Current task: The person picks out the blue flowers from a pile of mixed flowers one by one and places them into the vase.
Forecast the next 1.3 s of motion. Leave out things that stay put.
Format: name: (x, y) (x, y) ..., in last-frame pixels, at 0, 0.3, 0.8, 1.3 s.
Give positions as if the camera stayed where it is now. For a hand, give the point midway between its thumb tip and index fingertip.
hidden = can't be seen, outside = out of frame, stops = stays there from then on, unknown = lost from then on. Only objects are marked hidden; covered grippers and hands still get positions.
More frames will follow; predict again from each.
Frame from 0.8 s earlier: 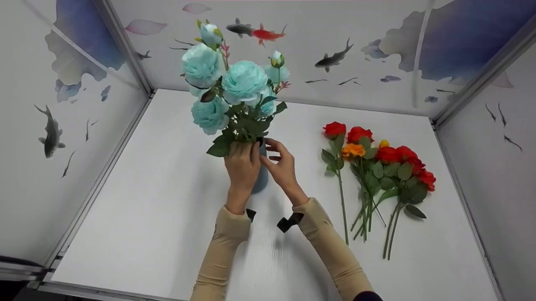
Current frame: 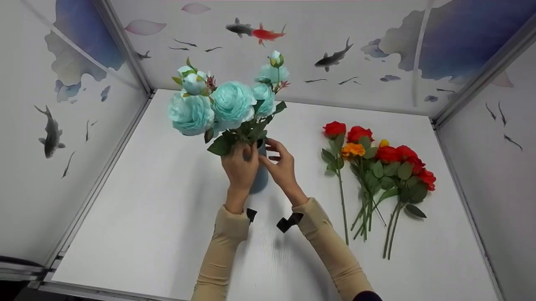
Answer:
light blue flower stem with two blooms and a bud: (216, 112) (216, 114) (223, 132) (232, 133)

